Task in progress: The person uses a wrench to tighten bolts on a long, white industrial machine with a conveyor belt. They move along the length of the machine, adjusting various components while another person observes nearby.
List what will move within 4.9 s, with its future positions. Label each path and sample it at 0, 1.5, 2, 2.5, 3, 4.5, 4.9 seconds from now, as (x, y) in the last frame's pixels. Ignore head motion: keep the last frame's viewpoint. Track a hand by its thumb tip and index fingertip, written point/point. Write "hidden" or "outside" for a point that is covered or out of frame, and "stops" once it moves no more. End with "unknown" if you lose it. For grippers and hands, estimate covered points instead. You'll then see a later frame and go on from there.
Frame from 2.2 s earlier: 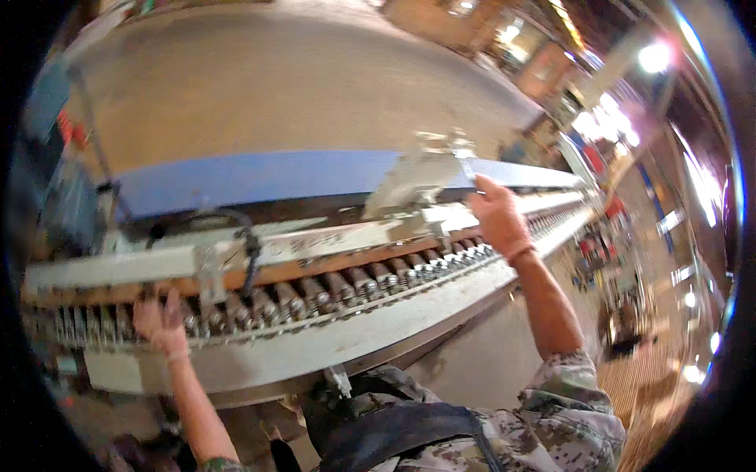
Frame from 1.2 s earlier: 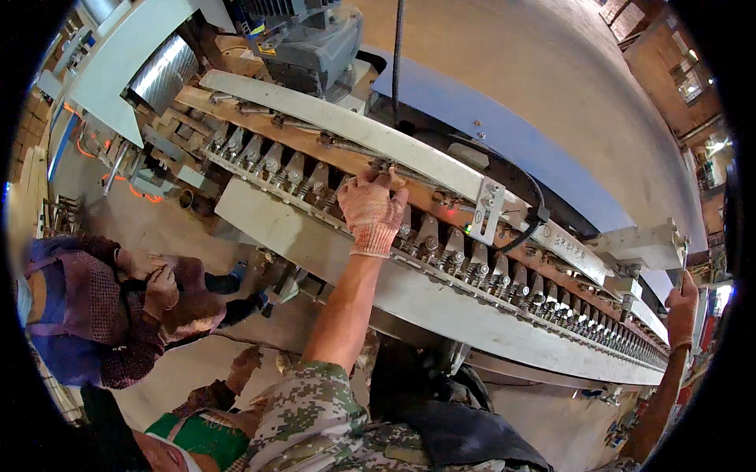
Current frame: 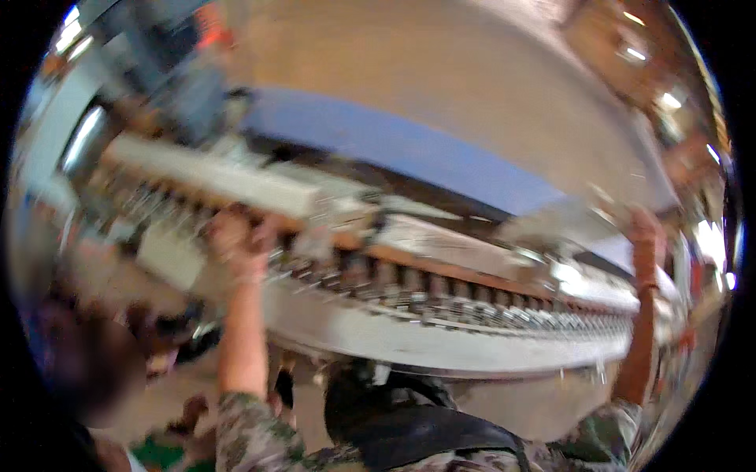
silver open-end wrench: hidden (622, 209) (624, 217) (623, 239) (632, 221) (509, 430) (434, 443)
left hand: (260, 213)/(243, 205) (221, 226)/(213, 214) (213, 215)/(216, 202) (271, 215)/(254, 210) (271, 216)/(249, 209) (293, 268)/(273, 257) (315, 376)/(314, 372)
right hand: (638, 240)/(639, 234) (622, 186)/(617, 160) (626, 234)/(624, 241) (610, 265)/(610, 263) (637, 236)/(637, 218) (487, 431)/(483, 423) (420, 450)/(414, 449)

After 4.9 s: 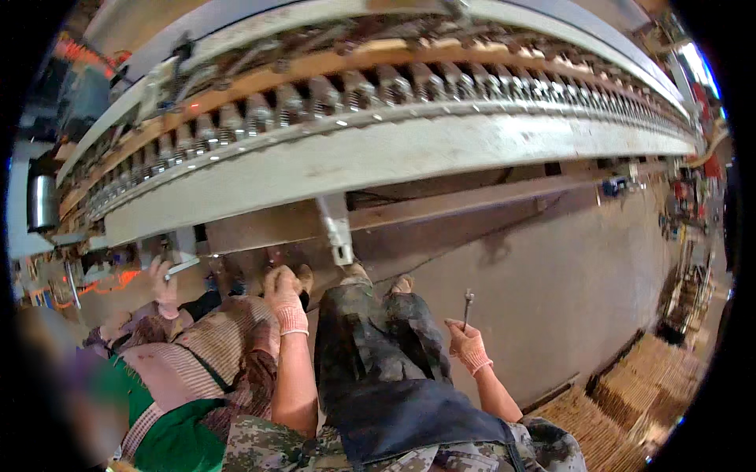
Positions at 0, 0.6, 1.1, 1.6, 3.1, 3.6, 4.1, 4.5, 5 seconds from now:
silver open-end wrench: (467, 312) (481, 351) (475, 338) (477, 334) (454, 320) (452, 320) (451, 313) (443, 303) (425, 287)
left hand: (288, 272)/(286, 269) (318, 251)/(317, 243) (314, 250)/(310, 249) (316, 256)/(310, 257) (326, 248)/(324, 249) (329, 249)/(328, 255) (338, 263)/(337, 257) (337, 287)/(337, 286) (354, 294)/(360, 294)
right hand: (453, 326)/(447, 327) (469, 368)/(463, 365) (466, 355)/(457, 350) (470, 349)/(461, 346) (447, 340)/(440, 339) (445, 342)/(439, 339) (442, 333)/(438, 333) (431, 321)/(431, 329) (417, 306)/(416, 304)

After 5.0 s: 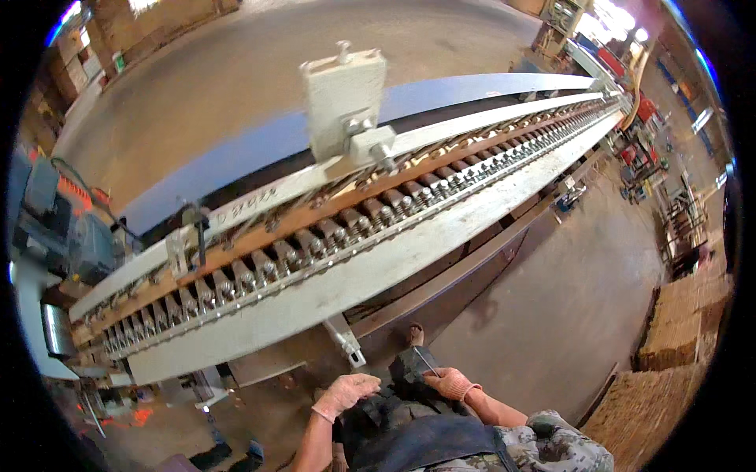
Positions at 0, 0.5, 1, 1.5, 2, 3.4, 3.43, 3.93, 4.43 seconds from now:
silver open-end wrench: (426, 363) (458, 311) (468, 276) (467, 264) (491, 224) (398, 79) (388, 74) (383, 68) (396, 58)
left hand: (371, 385)/(375, 384) (301, 67)/(293, 62) (268, 64)/(249, 70) (240, 71)/(225, 77) (210, 80)/(199, 85) (327, 63)/(323, 55) (326, 63)/(323, 54) (350, 56)/(346, 52) (363, 63)/(359, 65)
right hand: (425, 380)/(425, 379) (461, 324)/(455, 323) (479, 288)/(469, 288) (480, 275)/(469, 275) (506, 232)/(492, 239) (428, 107)/(423, 97) (414, 100)/(409, 90) (369, 106)/(373, 103) (427, 73)/(410, 51)

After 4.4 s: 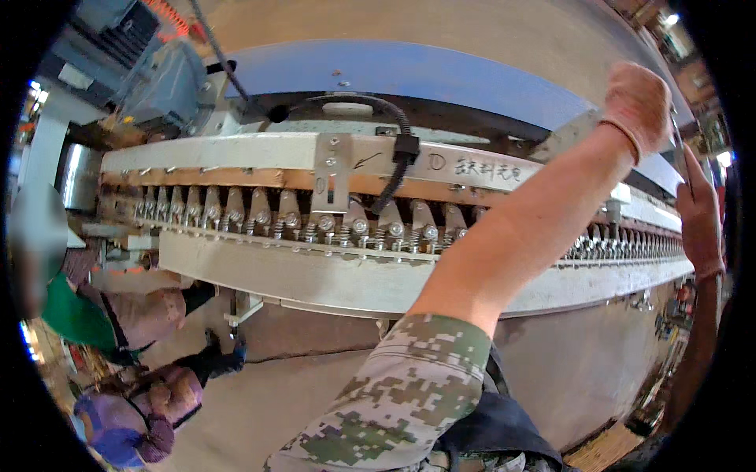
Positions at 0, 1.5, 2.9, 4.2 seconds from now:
silver open-end wrench: (678, 142) (657, 137) (682, 125) (650, 92)
right hand: (690, 186)/(690, 151) (659, 193)/(661, 183) (679, 144)/(676, 131) (645, 64)/(635, 41)

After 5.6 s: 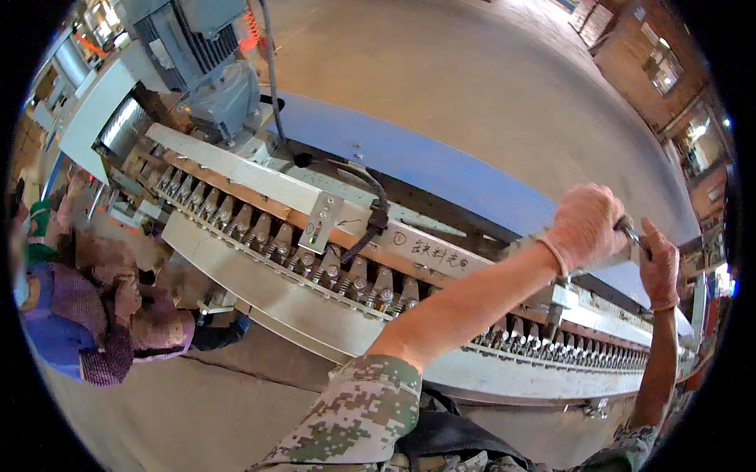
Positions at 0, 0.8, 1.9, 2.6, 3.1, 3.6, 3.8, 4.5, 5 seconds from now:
silver open-end wrench: (638, 240) (645, 233) (614, 242) (615, 231) (633, 254) (634, 212) (622, 157) (542, 412) (443, 461)
left hand: (621, 233)/(610, 223) (621, 230)/(613, 212) (617, 224)/(612, 209) (619, 232)/(611, 218) (621, 230)/(610, 220) (623, 240)/(608, 225) (625, 239)/(607, 217) (257, 385)/(267, 379) (344, 368)/(346, 367)
right hand: (644, 241)/(643, 218) (644, 256)/(642, 252) (600, 289)/(607, 275) (599, 275)/(623, 250) (636, 283)/(635, 270) (625, 164)/(617, 138) (629, 161)/(629, 144) (521, 404)/(511, 396) (430, 467)/(430, 471)

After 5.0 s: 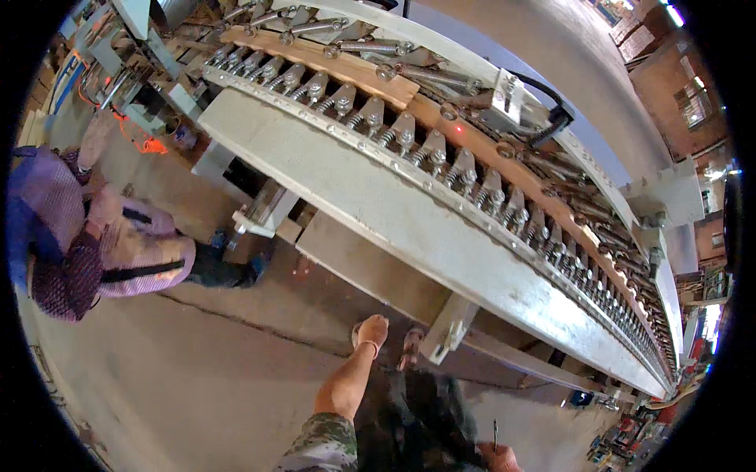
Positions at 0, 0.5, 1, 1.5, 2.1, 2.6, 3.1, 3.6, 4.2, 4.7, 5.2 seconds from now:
silver open-end wrench: (495, 437) (487, 428) (488, 420) (484, 415) (476, 417) (474, 417) (662, 296) (688, 181) (674, 159) (703, 199) (707, 214)
left hand: (382, 325)/(382, 326) (375, 300)/(378, 308) (379, 301)/(378, 308) (376, 300)/(373, 306) (376, 335)/(371, 343) (374, 354)/(370, 359) (463, 365)/(459, 364) (684, 183)/(686, 154) (689, 183)/(680, 167) (692, 183)/(682, 172) (690, 178)/(683, 160)
right hand: (482, 444)/(478, 449) (473, 441)/(467, 443) (475, 433)/(469, 440) (476, 430)/(476, 441) (466, 432)/(458, 436) (454, 437)/(456, 433) (654, 317)/(647, 317) (692, 196)/(690, 193) (676, 150)/(675, 143) (706, 201)/(704, 193) (707, 224)/(705, 224)

